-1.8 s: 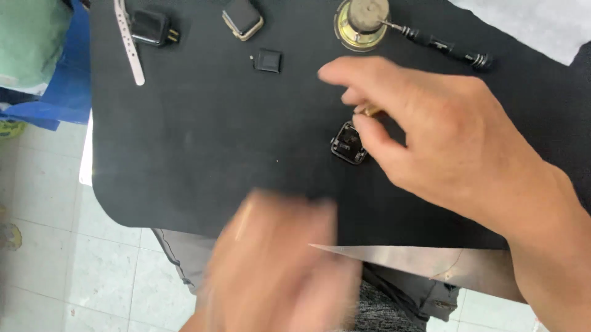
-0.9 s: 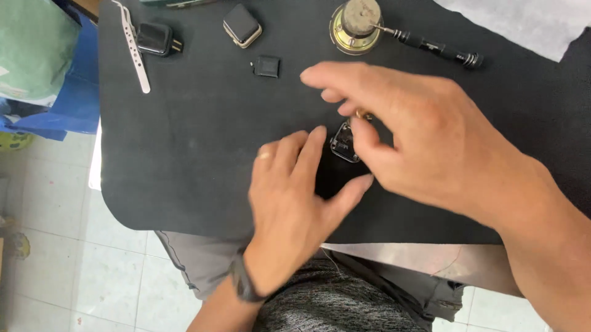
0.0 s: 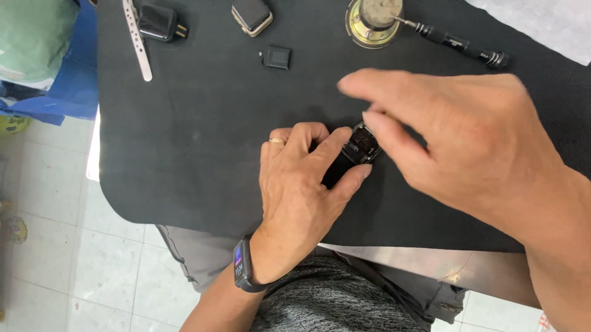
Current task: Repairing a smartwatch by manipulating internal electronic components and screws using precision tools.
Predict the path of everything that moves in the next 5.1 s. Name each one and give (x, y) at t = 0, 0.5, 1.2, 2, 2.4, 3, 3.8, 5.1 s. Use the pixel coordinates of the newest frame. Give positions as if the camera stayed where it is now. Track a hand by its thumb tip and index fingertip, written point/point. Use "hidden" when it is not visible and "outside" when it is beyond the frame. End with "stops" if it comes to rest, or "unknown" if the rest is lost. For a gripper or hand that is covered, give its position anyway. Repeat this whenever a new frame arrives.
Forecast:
open smartwatch case: (362, 144) (365, 146) (367, 146) (371, 145) (374, 155) stops
gold precision screwdriver: (397, 110) (387, 122) (407, 145) (420, 147) (508, 98) (441, 130) (447, 141) (422, 157)
left hand: (365, 166)/(348, 130) (363, 168)/(351, 132) (358, 167)/(355, 130) (369, 164)/(358, 130) (349, 168)/(362, 139) (350, 168)/(363, 136) (352, 166)/(360, 138) (362, 163)/(368, 140)
right hand: (385, 97)/(355, 85) (394, 116)/(356, 90) (393, 118)/(380, 118) (402, 131)/(390, 116) (477, 81)/(484, 26) (421, 120)/(412, 66) (431, 127)/(418, 87) (395, 135)/(388, 122)

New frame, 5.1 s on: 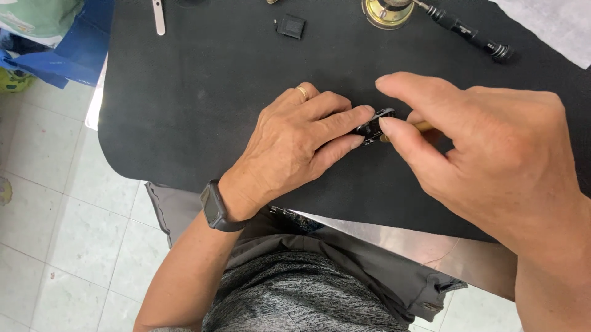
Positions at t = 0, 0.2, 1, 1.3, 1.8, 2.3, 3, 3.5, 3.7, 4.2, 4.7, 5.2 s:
gold precision screwdriver: (420, 127) (421, 127) (420, 129) (412, 127) (399, 139) (379, 138) (383, 138) (419, 123) (390, 137) (418, 121) stops
right hand: (396, 105)/(391, 87) (396, 104)/(394, 86) (393, 112)/(391, 95) (396, 121)/(371, 112) (379, 146)/(371, 116) (394, 130)/(358, 108) (398, 122)/(366, 110) (386, 104)/(396, 106) (404, 136)/(364, 108) (385, 105)/(384, 84) (405, 119)/(369, 86) (381, 109)/(386, 92)

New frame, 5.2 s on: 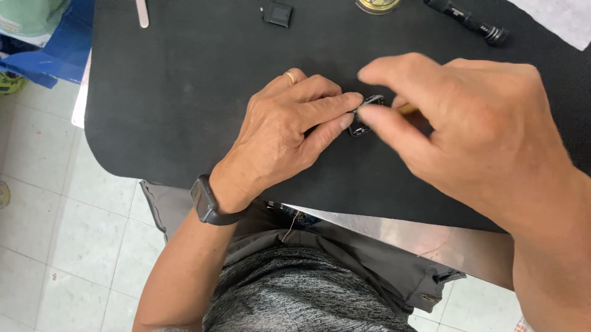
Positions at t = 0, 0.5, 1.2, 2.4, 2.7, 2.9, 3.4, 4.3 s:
open smartwatch case: (365, 116) (366, 118) (365, 115) (361, 114) (360, 114) (366, 112) (363, 124) (373, 139)
gold precision screwdriver: (405, 110) (403, 113) (412, 105) (397, 110) (394, 111) (397, 110) (401, 117) (432, 139)
left hand: (351, 113)/(359, 96) (351, 114)/(360, 98) (350, 113)/(360, 97) (343, 114)/(341, 111) (345, 112)/(356, 91) (349, 112)/(360, 92) (352, 119)/(356, 108) (354, 132)/(365, 121)
right hand: (371, 98)/(374, 79) (398, 111)/(357, 83) (381, 99)/(372, 71) (383, 132)/(333, 106) (387, 104)/(354, 80) (374, 98)/(368, 85) (394, 122)/(361, 103) (412, 111)/(386, 105)

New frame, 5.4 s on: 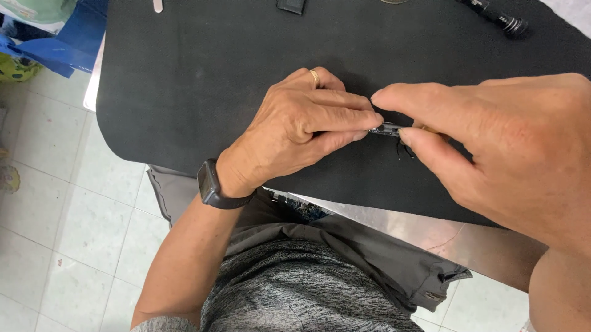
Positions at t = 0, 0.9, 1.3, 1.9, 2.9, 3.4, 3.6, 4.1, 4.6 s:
open smartwatch case: (384, 129) (399, 123) (359, 87) outside outside outside outside stops
gold precision screwdriver: (425, 127) (454, 105) (439, 101) (421, 60) (424, 40) (416, 54) (413, 58) (409, 60) (409, 58)
left hand: (365, 133)/(379, 120) (382, 121)/(387, 108) (333, 86)/(339, 71) outside outside (393, 10)/outside (393, 19)/outside (395, 10)/outside (394, 14)/outside
right hand: (410, 111)/(388, 101) (468, 96)/(421, 86) (398, 123)/(392, 69) (389, 38)/(378, 43) outside outside outside outside outside

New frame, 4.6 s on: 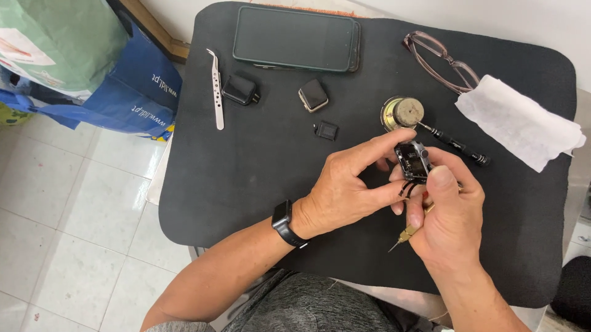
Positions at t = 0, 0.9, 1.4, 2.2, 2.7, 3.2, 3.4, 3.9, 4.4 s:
open smartwatch case: (413, 161) (414, 157) (414, 160) (387, 159) (367, 178) stops
gold precision screwdriver: (422, 217) (421, 215) (421, 216) (457, 200) (478, 220) (488, 199) (507, 120) (464, 108) (463, 110)
left hand: (409, 180)/(413, 133) (406, 182)/(408, 132) (407, 184)/(407, 136) (395, 172)/(388, 128) (371, 196)/(354, 171) (380, 193)/(368, 146) (400, 131)/(399, 112) (395, 108)/(399, 103) (390, 111)/(396, 106)
right hand: (439, 172)/(412, 154) (446, 155)/(401, 168) (444, 161)/(402, 170) (423, 163)/(432, 150) (466, 200)/(489, 179) (475, 197)/(480, 187) (498, 108)/(537, 108) (460, 97)/(486, 93) (460, 100)/(486, 93)

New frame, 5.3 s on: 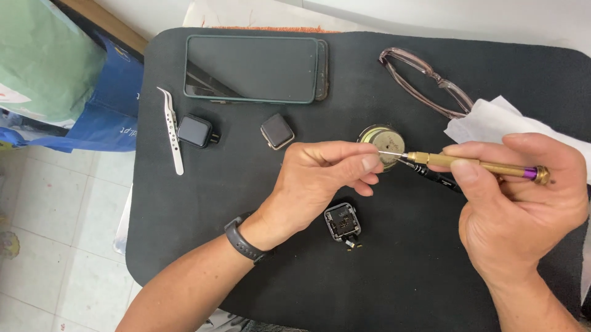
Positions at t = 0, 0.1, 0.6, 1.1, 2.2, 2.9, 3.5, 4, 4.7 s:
gold precision screwdriver: (464, 164) (464, 164) (459, 156) (444, 156) (467, 167) (472, 192) (472, 195) (467, 193) (461, 177)
left hand: (372, 161)/(378, 151) (371, 160)/(378, 149) (368, 165)/(378, 148) (373, 173)/(379, 155) (369, 173)/(382, 178) (365, 165)/(379, 179) (367, 165)/(378, 180) (367, 166)/(376, 179) (352, 147)/(383, 171)
right hand: (462, 155)/(514, 141) (461, 157)/(516, 140) (461, 158)/(508, 118) (453, 156)/(474, 117) (475, 166)/(515, 125) (471, 185)/(540, 168) (468, 186)/(532, 171) (466, 181)/(524, 176) (464, 167)/(511, 151)

